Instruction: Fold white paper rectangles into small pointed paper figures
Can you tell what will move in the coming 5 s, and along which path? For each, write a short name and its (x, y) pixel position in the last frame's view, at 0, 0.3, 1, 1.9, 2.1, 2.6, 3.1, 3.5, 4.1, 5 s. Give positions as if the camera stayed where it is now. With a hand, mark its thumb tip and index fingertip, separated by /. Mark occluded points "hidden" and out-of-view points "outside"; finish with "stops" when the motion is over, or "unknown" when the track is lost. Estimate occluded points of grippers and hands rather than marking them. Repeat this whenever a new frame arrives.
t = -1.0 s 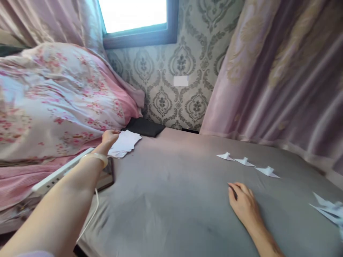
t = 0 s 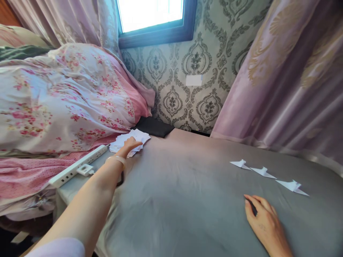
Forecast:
white paper sheet: (136, 145) (153, 154) (232, 193) (221, 199) (222, 205) stops
right hand: (248, 202)/(244, 196) (248, 202)/(243, 196) (245, 202)/(237, 198) (236, 218)/(226, 212) (234, 218)/(233, 229) (234, 212)/(238, 226) (234, 211)/(237, 224) (234, 211)/(237, 223) (233, 211)/(239, 224) (219, 221)/(214, 204)

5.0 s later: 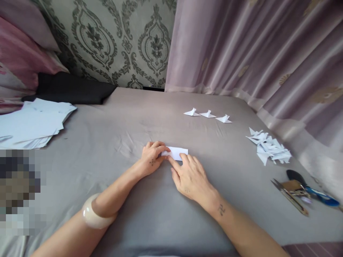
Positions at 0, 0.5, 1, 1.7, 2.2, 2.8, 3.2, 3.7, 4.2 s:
white paper sheet: (176, 153) (175, 153) (176, 154) (181, 155) (183, 157) (180, 152) (176, 153) stops
left hand: (167, 155)/(170, 152) (159, 156)/(170, 153) (164, 157)/(170, 155) (174, 160)/(173, 159) (178, 153)/(178, 155) (172, 154)/(176, 154) (171, 158)/(175, 157) (172, 153)/(171, 160) (172, 153)/(169, 160)
right hand: (174, 169)/(170, 156) (170, 171)/(171, 159) (187, 167)/(186, 171) (201, 163)/(197, 164) (194, 148)/(190, 147) (189, 155)/(181, 153) (185, 159)/(177, 158) (182, 155)/(182, 164) (181, 154)/(184, 161)

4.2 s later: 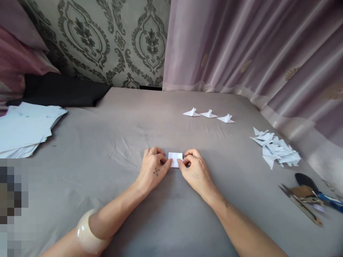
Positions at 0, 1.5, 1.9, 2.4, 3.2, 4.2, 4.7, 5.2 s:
white paper sheet: (175, 159) (175, 159) (174, 160) (175, 159) (174, 161) (175, 170) (179, 154) (175, 156)
left hand: (170, 160)/(168, 167) (170, 159)/(166, 164) (172, 159)/(174, 158) (168, 164)/(175, 157) (165, 164)/(174, 158) (170, 166)/(171, 164) (172, 161)/(170, 161) (170, 157)/(166, 148)
right hand: (180, 160)/(183, 167) (180, 158)/(184, 164) (180, 160)/(172, 159) (173, 164)/(175, 160) (182, 169)/(176, 159) (180, 168)/(181, 159) (179, 164)/(184, 147) (178, 164)/(179, 152)

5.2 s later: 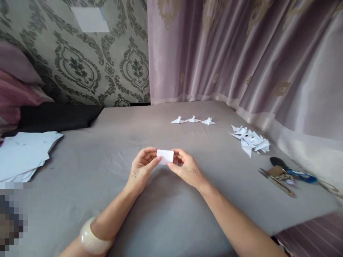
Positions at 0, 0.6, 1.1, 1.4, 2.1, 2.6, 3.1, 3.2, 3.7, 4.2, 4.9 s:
left hand: (160, 158)/(156, 151) (157, 163)/(166, 158) (161, 165)/(165, 164) (163, 165)/(165, 165) (162, 162)/(163, 164) (161, 162)/(162, 164) (160, 160)/(161, 164) stops
right hand: (168, 163)/(168, 153) (172, 157)/(173, 154) (175, 162)/(169, 159) (177, 167)/(172, 163) (174, 162)/(173, 165) (174, 162)/(174, 169) (173, 161)/(175, 168) (173, 160)/(176, 168) (172, 160)/(175, 164) (172, 160)/(175, 164) (180, 158)/(180, 158)

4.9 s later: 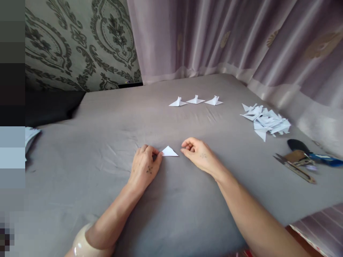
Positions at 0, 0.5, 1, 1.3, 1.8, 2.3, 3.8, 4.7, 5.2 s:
white paper sheet: (169, 152) (165, 152) (163, 154) (161, 155) (161, 155) (167, 153) (171, 157) (172, 168) (172, 167)
left hand: (160, 153)/(158, 156) (159, 153)/(155, 153) (149, 153)/(153, 152) (146, 152)/(150, 150) (147, 153)/(152, 151) (164, 166)/(165, 167) (169, 161)/(170, 159) (173, 169)/(174, 169) (171, 167)/(169, 167)
right hand: (182, 150)/(182, 149) (174, 158)/(162, 153) (169, 166)/(158, 156) (165, 167)/(156, 158) (172, 164)/(161, 158) (176, 166)/(168, 159) (177, 151)/(173, 162) (180, 151)/(174, 147) (177, 157)/(172, 157)

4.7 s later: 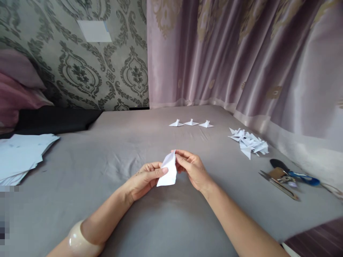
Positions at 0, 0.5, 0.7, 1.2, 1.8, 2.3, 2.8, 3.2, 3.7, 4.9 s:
white paper sheet: (168, 170) (168, 168) (169, 170) (168, 167) (168, 168) (165, 163) (162, 162) (163, 160) (162, 157) (163, 155)
left hand: (169, 169)/(170, 172) (167, 168)/(166, 170) (168, 169)/(168, 170) (166, 160)/(169, 172) (169, 167)/(167, 161) (155, 156)/(151, 155) (150, 160)/(152, 156) (166, 172)/(166, 164) (165, 171)/(167, 170) (166, 164)/(165, 168)
right hand: (175, 155)/(171, 154) (173, 160)/(169, 161) (173, 160)/(170, 164) (171, 164)/(168, 165) (167, 166)/(167, 166) (174, 159)/(175, 151) (172, 166)/(167, 157) (173, 169)/(168, 161) (175, 168)/(169, 166) (180, 166)/(177, 168)

